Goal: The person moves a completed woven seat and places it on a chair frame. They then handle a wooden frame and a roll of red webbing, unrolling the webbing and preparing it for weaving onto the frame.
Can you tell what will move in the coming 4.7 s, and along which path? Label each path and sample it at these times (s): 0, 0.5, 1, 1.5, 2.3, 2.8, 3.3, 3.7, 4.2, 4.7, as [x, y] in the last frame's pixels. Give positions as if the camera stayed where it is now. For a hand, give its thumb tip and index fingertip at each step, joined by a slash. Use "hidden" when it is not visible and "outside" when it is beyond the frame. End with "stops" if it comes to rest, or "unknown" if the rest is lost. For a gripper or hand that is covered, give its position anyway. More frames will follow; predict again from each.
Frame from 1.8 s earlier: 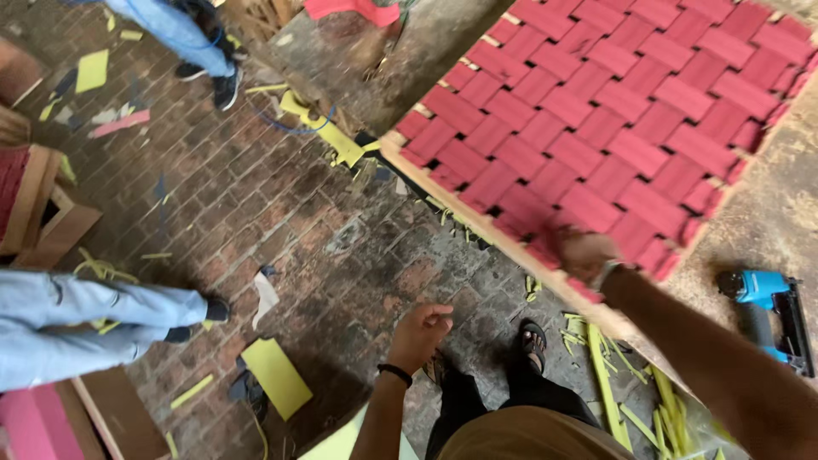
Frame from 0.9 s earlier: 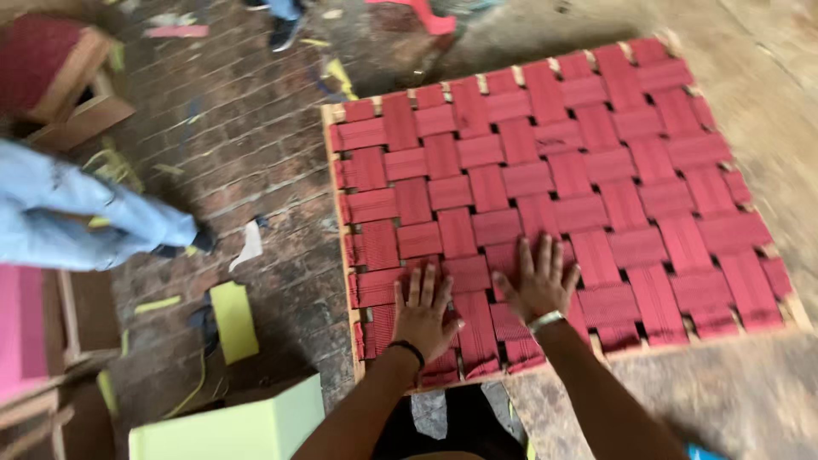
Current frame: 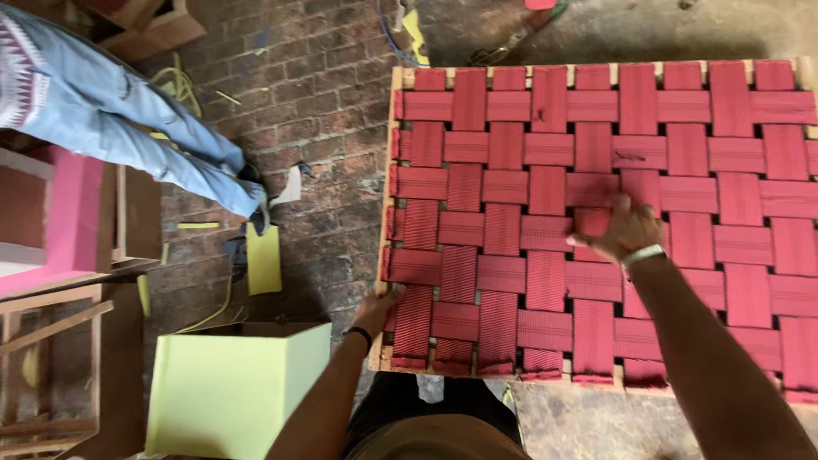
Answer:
red woven seat panel: [601, 220] [579, 185] [393, 38] outside outside outside outside outside outside outside
left hand: [402, 288]/[400, 298] [353, 265]/[358, 275] [214, 169]/[233, 175] [144, 74]/[158, 92] outside outside outside outside outside outside
right hand: [568, 236]/[615, 199] [545, 191]/[595, 180] [341, 51]/[379, 10] outside outside outside outside outside outside outside

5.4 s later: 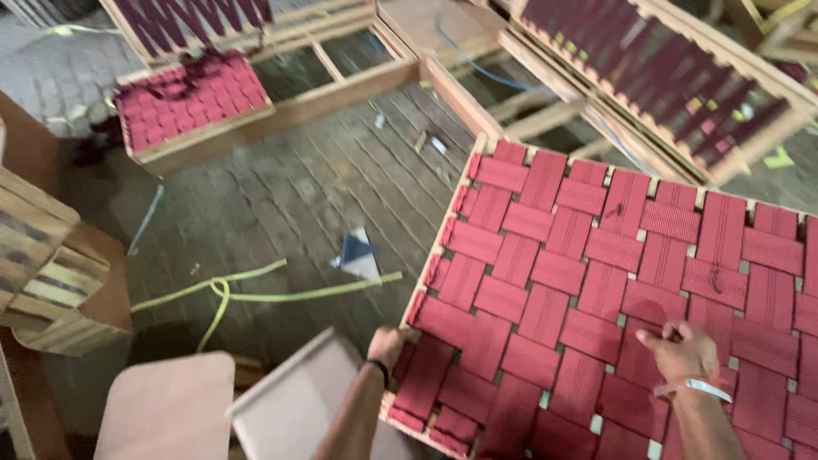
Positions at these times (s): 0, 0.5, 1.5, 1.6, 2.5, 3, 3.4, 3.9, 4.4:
red woven seat panel: [633, 313] [527, 145] outside [321, 7] [376, 42] hidden hidden hidden hidden
bare rectangular wooden frame: [511, 100] [511, 100] [511, 100] [511, 100] [511, 100] [498, 122] [469, 94] [448, 92] [451, 185]
left hand: [413, 335]/[411, 338] [374, 211]/[376, 218] [263, 31]/[251, 36] [270, 26]/[264, 30] [428, 109]/[428, 109] [445, 121]/[456, 118] [431, 77]/[436, 77] [420, 39]/[427, 48] [446, 99]/[449, 103]
right hand: [640, 332]/[662, 337] [529, 151]/[538, 147] outside [362, 32]/[362, 35] [470, 141]/[479, 144] [472, 153]/[479, 153] [448, 117]/[458, 122] [460, 47]/[471, 60] [432, 136]/[437, 149]

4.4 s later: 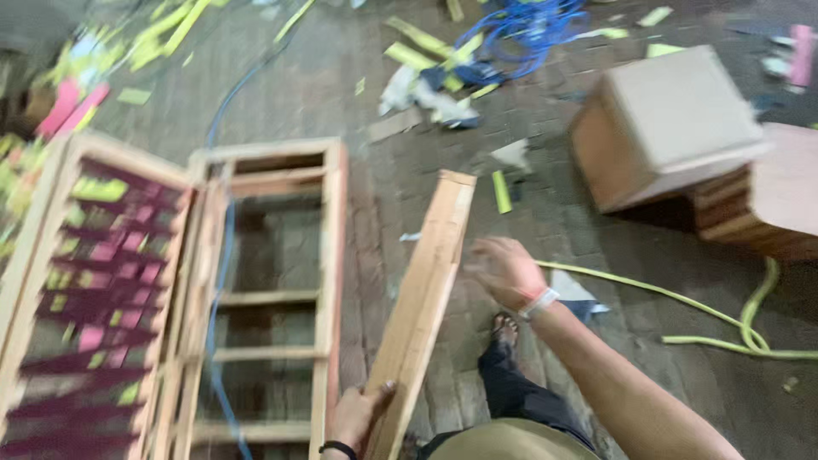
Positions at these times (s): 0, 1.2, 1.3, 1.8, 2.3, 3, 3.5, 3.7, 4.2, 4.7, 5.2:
bare rectangular wooden frame: [415, 319] outside outside outside outside outside outside outside outside outside outside
left hand: [390, 387]/[378, 398] [534, 2]/[519, 26] outside/[536, 1] outside outside outside outside outside outside outside outside
right hand: [474, 276]/[476, 255] [735, 69]/[737, 85] [737, 60]/[738, 77] outside outside outside outside outside outside outside outside

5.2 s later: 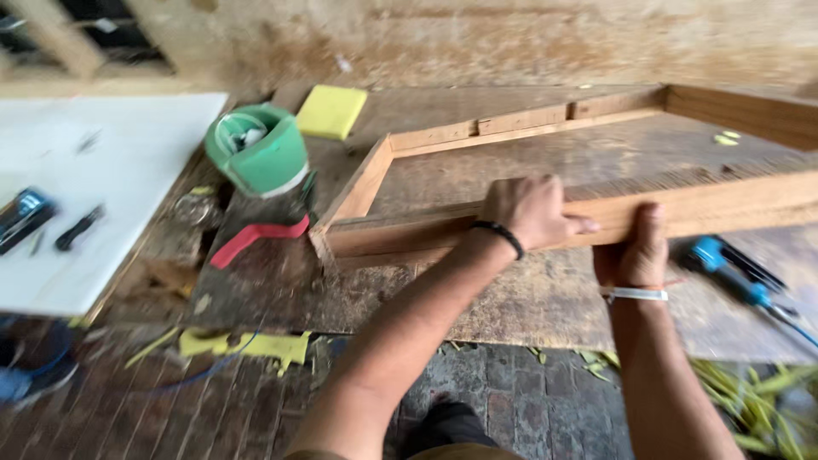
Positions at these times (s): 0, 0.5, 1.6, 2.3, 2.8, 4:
bare rectangular wooden frame: [569, 172] [588, 162] [557, 229] stops
left hand: [590, 229]/[536, 218] [584, 218]/[548, 197] [501, 372]/[489, 347] outside outside/[142, 430] outside
right hand: [658, 205]/[633, 184] [616, 269]/[615, 252] [553, 392]/[516, 358] [291, 421]/[236, 459] [156, 418]/outside outside

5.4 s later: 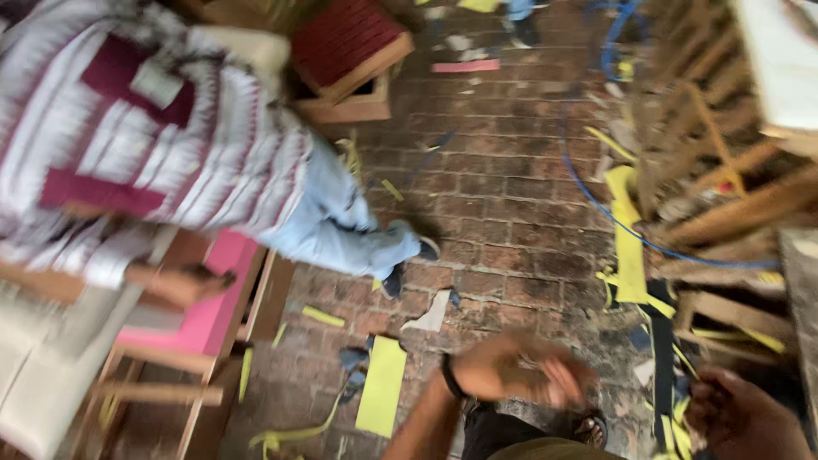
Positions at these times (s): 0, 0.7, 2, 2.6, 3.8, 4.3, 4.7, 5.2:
red webbing strip: outside outside [747, 227] [700, 236] [671, 266] [624, 256] [528, 264] [527, 282]
left hand: [538, 373]/[561, 353] [725, 434]/[713, 405] [709, 213]/[700, 202] [646, 222]/[618, 196] [652, 228]/[648, 217] [606, 217]/[595, 208] [500, 231]/[502, 221] [508, 259]/[497, 241]
right hand: [727, 373]/[701, 373] outside [767, 267]/[752, 255] [727, 250]/[717, 236] [668, 241]/[650, 243] [622, 215]/[613, 203] [545, 226]/[534, 216] [543, 246]/[524, 238]

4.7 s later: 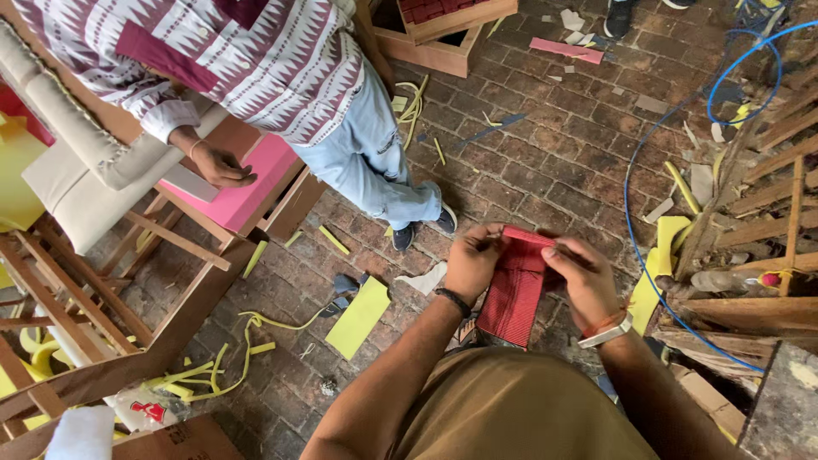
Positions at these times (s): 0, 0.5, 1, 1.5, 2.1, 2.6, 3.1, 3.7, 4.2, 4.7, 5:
red webbing strip: [515, 284] [512, 299] [555, 335] [557, 390] [526, 393] [477, 444] outside outside outside outside outside
left hand: [507, 241]/[514, 232] [502, 271]/[499, 249] [527, 331]/[540, 315] [562, 425]/[557, 378] [526, 440]/[526, 412] outside/[479, 456] outside outside [610, 429]/[603, 415] [660, 409]/[653, 395] [661, 363]/[656, 353]
right hand: [551, 255]/[545, 241] [541, 273]/[526, 258] [561, 323]/[552, 306] [578, 417]/[571, 384] [550, 447]/[540, 417] outside outside outside outside [729, 428]/[719, 417] [703, 397]/[696, 389]

